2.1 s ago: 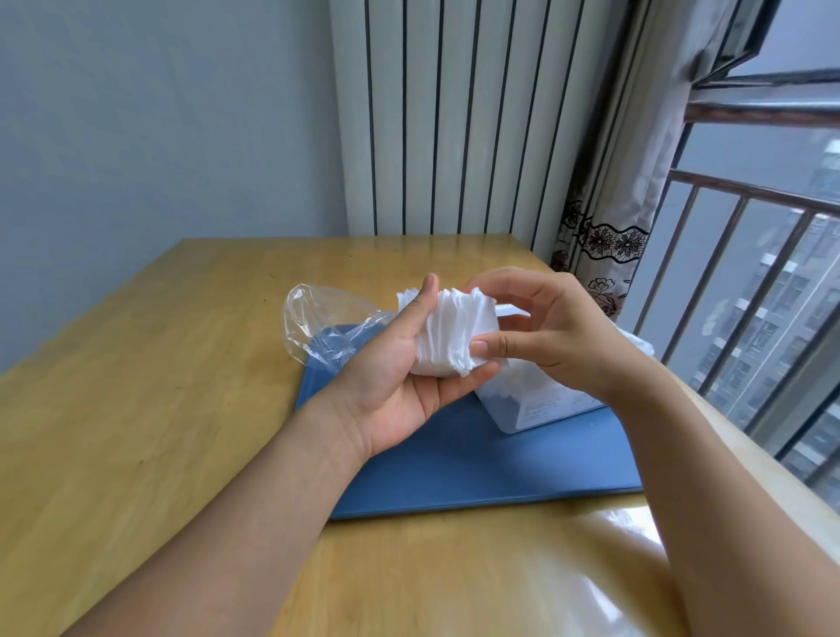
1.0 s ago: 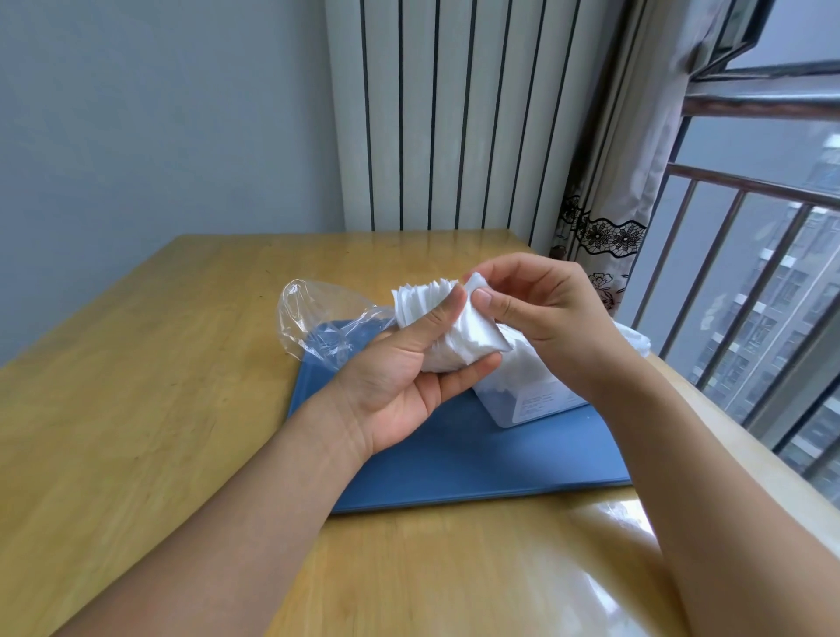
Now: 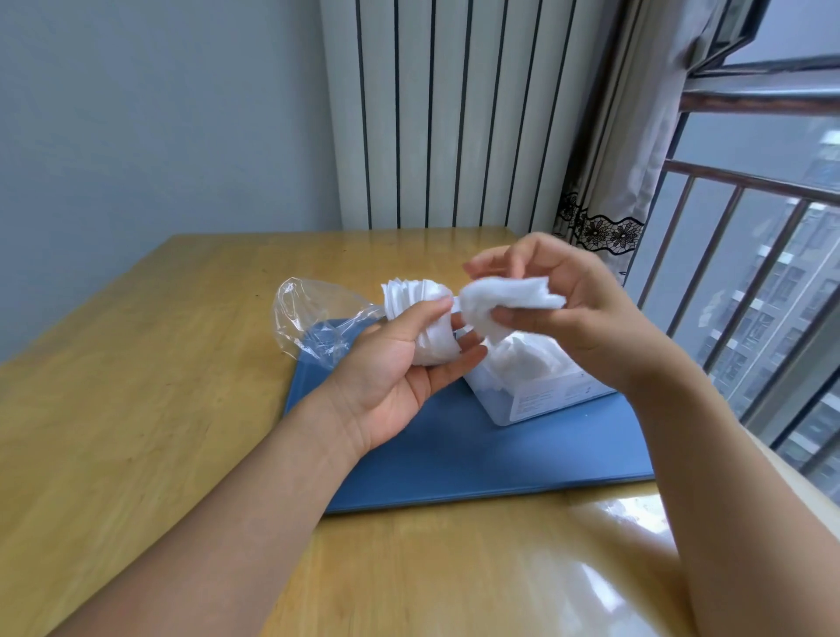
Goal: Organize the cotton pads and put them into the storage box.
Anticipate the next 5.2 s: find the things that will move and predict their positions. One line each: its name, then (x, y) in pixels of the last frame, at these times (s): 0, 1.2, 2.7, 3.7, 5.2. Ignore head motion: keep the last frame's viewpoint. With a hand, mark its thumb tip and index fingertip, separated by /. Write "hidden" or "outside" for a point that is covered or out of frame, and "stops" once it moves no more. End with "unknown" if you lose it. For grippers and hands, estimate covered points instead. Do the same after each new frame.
stack of white cotton pads: (420, 319) (483, 376) (447, 325) (491, 328) (496, 346)
small bunch of white cotton pads: (505, 301) (524, 362) (507, 358) hidden hidden
left hand: (454, 298)/(468, 305) (491, 405)/(496, 370) (463, 370)/(477, 311) (482, 278)/(501, 310) (504, 395)/(508, 389)
right hand: (494, 318)/(512, 288) (505, 333)/(497, 336) (527, 349)/(487, 309) (469, 365)/(476, 322) (497, 374)/(519, 354)

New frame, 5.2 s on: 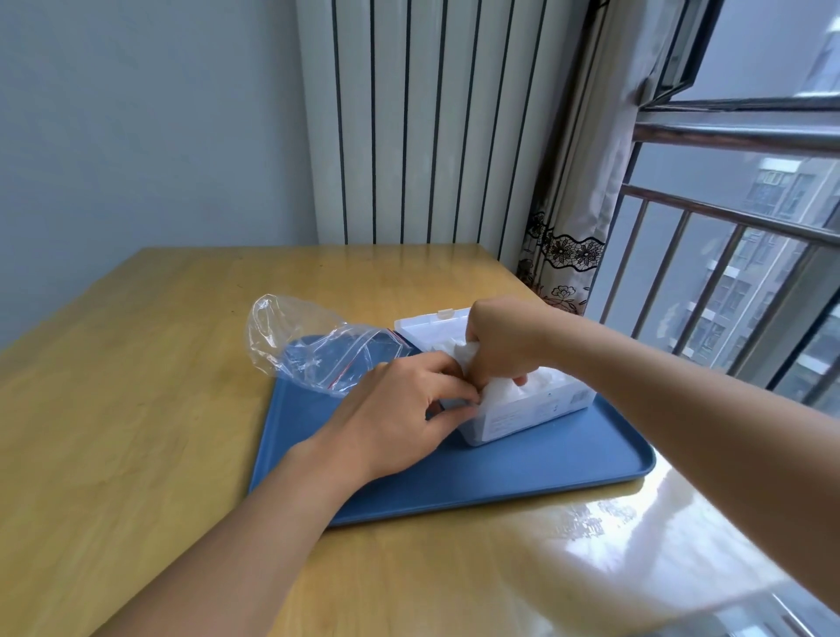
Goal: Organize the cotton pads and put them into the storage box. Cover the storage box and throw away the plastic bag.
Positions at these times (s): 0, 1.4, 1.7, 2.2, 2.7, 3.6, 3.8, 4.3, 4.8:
translucent storage box with hinged lid: (516, 395) (500, 388) (494, 389) (492, 393) (486, 388) (478, 369) (485, 369) (482, 374) (464, 370)
left hand: (478, 408)/(482, 402) (452, 377)/(448, 361) (476, 387)/(459, 333) (491, 339)/(465, 309) (487, 327)/(468, 321) (401, 277)/(407, 309) (343, 275)/(411, 299) (456, 350)/(448, 320) (450, 345)/(442, 325)
right hand: (471, 388)/(492, 369) (472, 317)/(463, 309) (455, 354)/(467, 324) (474, 346)/(479, 321) (469, 355)/(459, 316) (518, 328)/(504, 338) (566, 302)/(516, 308) (496, 343)/(482, 337) (475, 338)/(463, 324)

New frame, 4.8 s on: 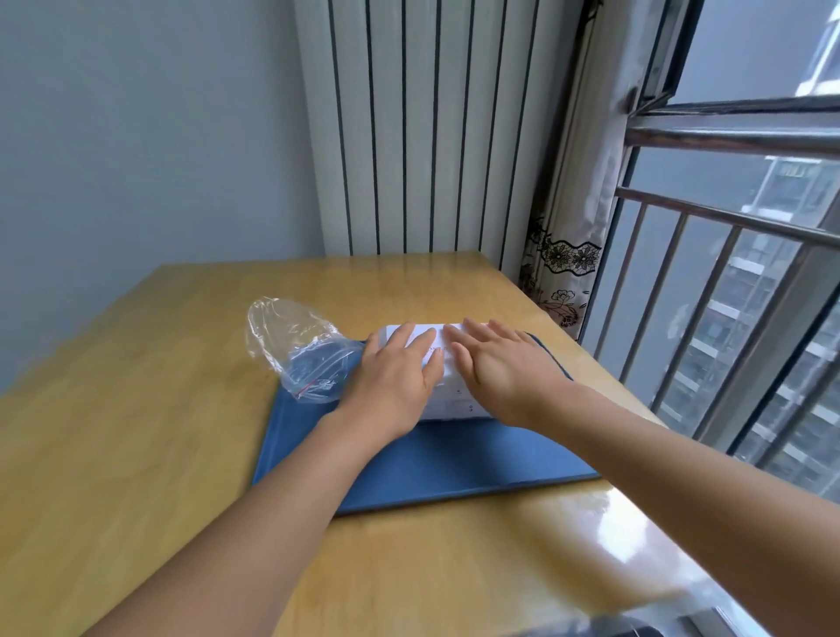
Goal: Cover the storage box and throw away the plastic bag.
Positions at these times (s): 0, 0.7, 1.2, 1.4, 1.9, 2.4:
clear plastic zip bag: (302, 349) (295, 350) (434, 260) (687, 313) outside outside
left hand: (435, 351)/(431, 333) (256, 376)/(273, 343) (433, 349)/(419, 264) (608, 345)/(641, 330) outside outside
right hand: (458, 344)/(450, 331) (312, 383)/(333, 326) (494, 266)/(468, 244) (760, 336)/(691, 300) outside outside

